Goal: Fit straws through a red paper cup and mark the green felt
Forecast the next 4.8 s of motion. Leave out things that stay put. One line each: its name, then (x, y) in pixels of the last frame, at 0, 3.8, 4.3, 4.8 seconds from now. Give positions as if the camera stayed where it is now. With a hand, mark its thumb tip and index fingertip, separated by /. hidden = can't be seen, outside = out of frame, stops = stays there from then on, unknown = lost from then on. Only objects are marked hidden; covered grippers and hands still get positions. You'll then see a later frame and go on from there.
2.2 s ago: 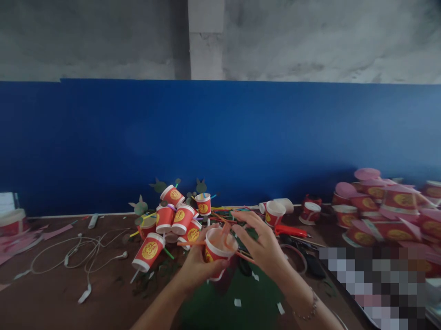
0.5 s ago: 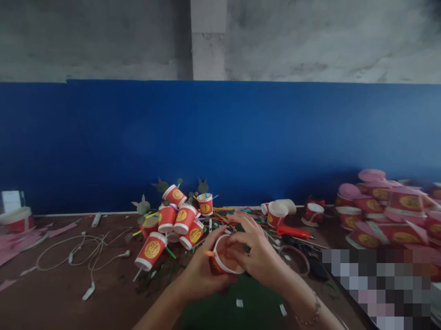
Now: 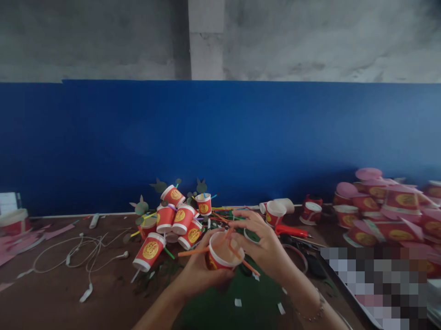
red paper cup with straws: (224, 252) hidden (173, 263) (173, 263)
orange straw: (196, 251) (156, 255) stops
right hand: (234, 232)/(229, 226) (250, 228)/(247, 231) (253, 233)/(252, 233) (269, 215)/(266, 221)

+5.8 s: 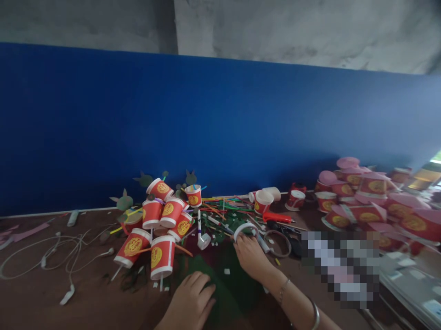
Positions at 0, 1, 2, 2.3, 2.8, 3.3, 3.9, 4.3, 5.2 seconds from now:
thin white tape roll: (245, 232) (240, 219) stops
small round spoked tape spool: (204, 241) (205, 240) (201, 269) (201, 269) (201, 269) (201, 269) (201, 269) (201, 269) (207, 255)
white marker with red end: hidden hidden hidden hidden hidden (227, 209) (218, 225) (237, 221) (219, 242)
red marker cap: hidden hidden hidden hidden hidden hidden (207, 231) (206, 236) (203, 248)
white marker with dark band and purple end: (199, 223) (199, 223) (199, 223) (202, 219) (208, 231) stops
left hand: (211, 300)/(216, 289) (225, 321)/(223, 295) (182, 273)/(188, 275) (181, 273)/(188, 277) (195, 282)/(205, 282) (195, 273)/(202, 262) (206, 237)/(213, 233) (200, 222)/(204, 214) (209, 315)/(210, 289)
right hand: (237, 244)/(233, 240) (203, 244)/(207, 232) (204, 233)/(203, 237) (205, 228)/(205, 222) (218, 219)/(213, 219) (225, 209)/(224, 209) (202, 223)/(207, 231) (225, 217)/(221, 219) (213, 265)/(210, 250)

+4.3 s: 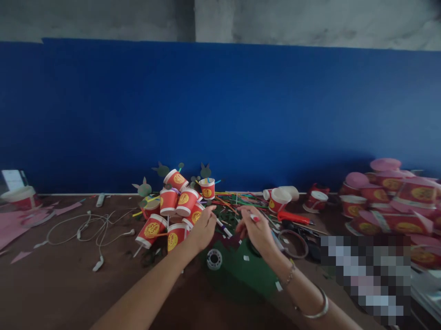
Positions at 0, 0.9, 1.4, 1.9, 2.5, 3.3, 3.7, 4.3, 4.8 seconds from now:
small round spoked tape spool: (214, 258) (220, 246) (218, 260) stops
white marker with red end: (252, 217) (231, 235) (231, 244) (233, 245) (240, 245) (243, 242) (232, 229) (210, 240) (207, 241)
red marker cap: (219, 228) (215, 239) stops
left hand: (214, 214)/(217, 207) (219, 302)/(221, 278) (209, 301)/(217, 287) (208, 279)/(214, 256) (212, 280)/(222, 263) (210, 294)/(222, 270) (219, 293)/(227, 269) (225, 291)/(228, 270) (229, 287)/(227, 269)
right hand: (239, 212)/(234, 213) (225, 256)/(222, 242) (223, 271)/(219, 255) (228, 271)/(221, 251) (239, 265)/(230, 244) (238, 254)/(232, 243) (229, 219)/(228, 231) (202, 234)/(211, 244) (198, 236)/(207, 242)

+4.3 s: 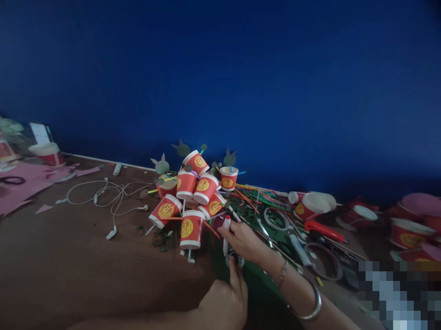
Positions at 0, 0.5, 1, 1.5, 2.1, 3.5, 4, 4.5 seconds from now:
white marker with red end: (226, 235) (222, 234) (226, 231) (241, 232) (261, 258) (247, 249) (247, 247) (259, 298)
left hand: (235, 290)/(240, 269) (241, 289)/(240, 269) (238, 289)/(240, 269) (236, 288)/(239, 269) (229, 278)/(236, 265) unknown
right hand: (219, 227)/(226, 239) (213, 228)/(221, 235) (221, 224)/(225, 230) (236, 224)/(239, 235) (257, 252)/(254, 262) (238, 266)/(237, 251) (238, 266)/(240, 243) (254, 304)/(248, 304)

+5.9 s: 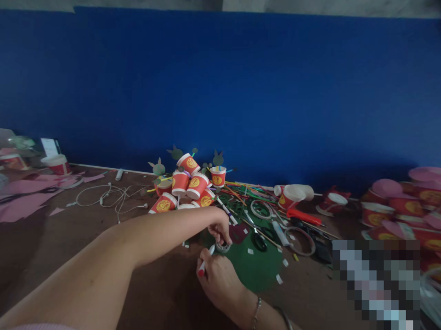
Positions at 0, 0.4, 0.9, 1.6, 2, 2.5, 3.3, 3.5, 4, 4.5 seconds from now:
white marker with red end: (206, 260) (212, 268) (233, 273) (248, 252) (250, 240) (252, 237) (245, 237) (245, 237) (252, 234) (250, 236)
left hand: (231, 246)/(221, 244) (231, 245)/(221, 244) (231, 246)/(221, 244) (231, 246)/(221, 244) (231, 246)/(221, 244) (225, 239)/(221, 237) (225, 246)/(224, 227) (226, 247)/(224, 229) (228, 251)/(226, 231) (222, 255)/(223, 227)
right hand: (204, 268)/(200, 267) (210, 272)/(207, 275) (224, 272)/(230, 284) (240, 251)/(251, 265) (250, 237)/(257, 248) (244, 239)/(246, 242) (239, 246)/(238, 240) (240, 245)/(239, 241) (242, 237)/(244, 236) (243, 253)/(239, 237)

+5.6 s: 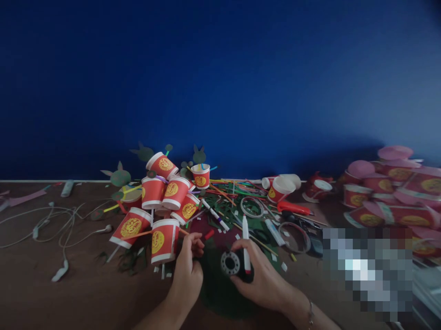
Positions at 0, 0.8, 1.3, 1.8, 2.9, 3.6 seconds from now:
white marker with red end: (246, 245) (243, 248) (252, 259) (242, 259) (220, 245) (237, 285)
left hand: (195, 265)/(200, 239) (216, 282)/(217, 242) (219, 278)/(216, 236) (220, 276)/(215, 234) (222, 275)/(219, 233) (222, 277)/(219, 233)
right hand: (240, 273)/(235, 251) (239, 275)/(230, 251) (250, 254)/(241, 260) (237, 257)/(234, 265) (216, 248)/(227, 256) (228, 280)/(230, 284)

